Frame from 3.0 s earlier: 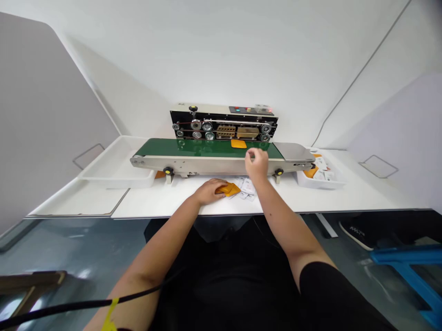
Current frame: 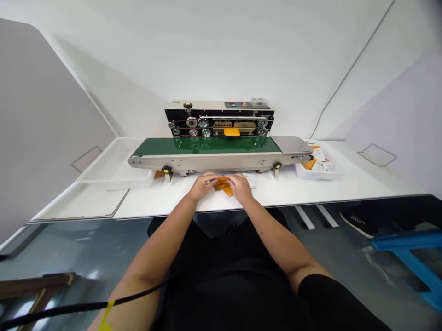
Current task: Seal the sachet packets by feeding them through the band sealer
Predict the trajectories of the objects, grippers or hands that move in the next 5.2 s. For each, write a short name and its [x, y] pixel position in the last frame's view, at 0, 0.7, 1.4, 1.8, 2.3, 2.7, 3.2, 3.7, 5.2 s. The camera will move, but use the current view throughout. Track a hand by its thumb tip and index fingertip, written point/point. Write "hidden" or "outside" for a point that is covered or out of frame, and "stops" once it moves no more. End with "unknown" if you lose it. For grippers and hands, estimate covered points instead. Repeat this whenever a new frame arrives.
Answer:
orange sachet: [222, 183] [229, 181] [281, 127] [250, 132] [212, 129] stops
orange sachet: hidden hidden [229, 190] [229, 190] [229, 190] [225, 188] [224, 186] [230, 193] [236, 133]
orange sachet: hidden hidden [215, 185] [215, 185] [215, 185] hidden hidden hidden [228, 186]
left hand: [219, 181]/[222, 179] [220, 182]/[219, 175] [215, 180]/[213, 172] [216, 182]/[214, 173] [222, 194]/[225, 183] [222, 188]/[227, 185] [219, 183]/[220, 175] [222, 187]/[219, 181] [220, 186]/[219, 183]
right hand: [230, 180]/[224, 178] [231, 179]/[226, 175] [292, 128]/[297, 126] [259, 130]/[266, 130] [245, 157]/[243, 150] [226, 194]/[222, 182] [232, 186]/[230, 178] [233, 190]/[230, 187] [227, 198]/[226, 184]

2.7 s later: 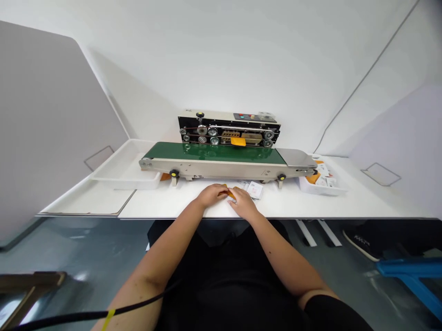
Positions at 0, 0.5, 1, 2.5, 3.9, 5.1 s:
orange sachet: [230, 195] [229, 193] [236, 200] [245, 143] stops
left hand: [227, 195]/[231, 192] [225, 189]/[225, 182] [228, 193]/[225, 188] [226, 192]/[225, 189] [227, 193]/[227, 187] [227, 194]/[226, 185]
right hand: [230, 201]/[227, 188] [237, 193]/[235, 185] [238, 197]/[236, 194] [232, 205]/[231, 191] [235, 196]/[232, 191] [236, 193]/[235, 189]

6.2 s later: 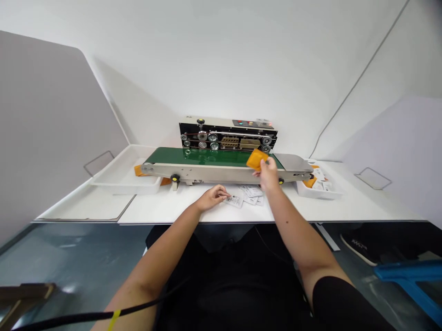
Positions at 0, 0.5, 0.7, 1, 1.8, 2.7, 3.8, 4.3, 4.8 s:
orange sachet: [257, 160] [280, 149] [265, 149] [257, 149] [228, 146] [228, 146] [228, 146] hidden hidden
white printed sachet: [235, 200] [235, 200] [235, 200] [235, 200] [229, 195] [274, 148] [242, 145] stops
right hand: [261, 160]/[262, 159] [283, 153]/[286, 150] [268, 150]/[270, 149] unknown

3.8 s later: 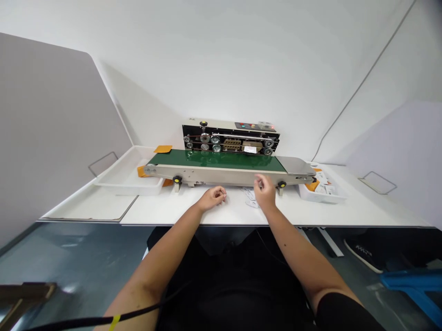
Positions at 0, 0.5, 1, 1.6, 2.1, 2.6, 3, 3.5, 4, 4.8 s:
white printed sachet: hidden hidden [253, 198] [241, 203] [281, 151] [253, 150] stops
white printed sachet: hidden hidden hidden hidden hidden hidden hidden [254, 200] [232, 214] [232, 203]
left hand: [228, 196]/[225, 195] [229, 197]/[225, 198] [229, 198]/[227, 197] [230, 202]/[228, 196] [228, 199]/[226, 193] [227, 199]/[226, 194] [228, 200]/[227, 197] [229, 199]/[228, 195] [231, 205]/[235, 192] [229, 201]/[226, 196]
right hand: [258, 182]/[255, 176] [247, 208]/[243, 202] [252, 203]/[246, 199] [241, 200]/[239, 198] [284, 152]/[284, 150] [272, 151]/[273, 150] [249, 208]/[251, 197] [256, 199]/[252, 195] [233, 206]/[233, 196] [239, 201]/[236, 198]

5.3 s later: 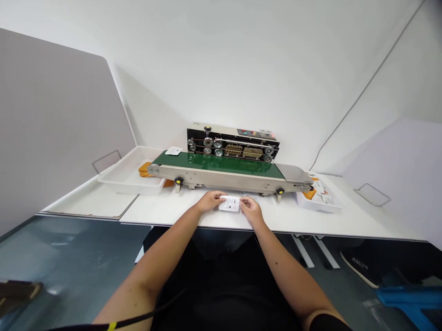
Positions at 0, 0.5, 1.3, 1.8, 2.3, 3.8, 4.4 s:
white printed sachet: [229, 203] [231, 209] [272, 158] [265, 158] [251, 157] stops
white printed sachet: hidden hidden [253, 205] [253, 205] [253, 205] [238, 212] [239, 202]
right hand: [240, 203]/[239, 201] [238, 205]/[240, 206] [274, 164]/[274, 164] [267, 159]/[269, 160] [259, 189]/[256, 187] [233, 208]/[234, 209] [243, 197]/[237, 197]

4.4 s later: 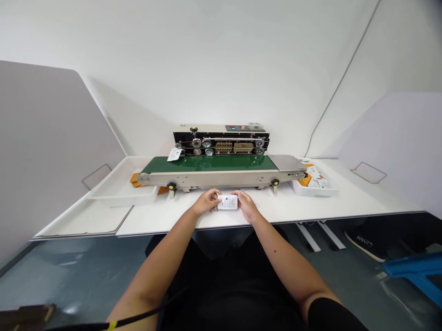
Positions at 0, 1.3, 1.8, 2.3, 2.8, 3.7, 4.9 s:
white printed sachet: [228, 201] [247, 152] [224, 153] [224, 153] [224, 153] [224, 153] hidden
white printed sachet: hidden [248, 204] [247, 200] [247, 195] [222, 200] [226, 196] [249, 150]
left hand: [223, 201]/[221, 196] [221, 201]/[220, 196] [223, 202]/[222, 200] [219, 196]/[219, 193] [220, 197]/[220, 194] [219, 197]/[215, 197] [216, 194]/[216, 201]
right hand: [236, 194]/[231, 195] [255, 152]/[256, 151] [249, 199]/[249, 192] [248, 197]/[247, 192] [224, 198]/[225, 193] [224, 199]/[226, 195] [260, 149]/[261, 149]

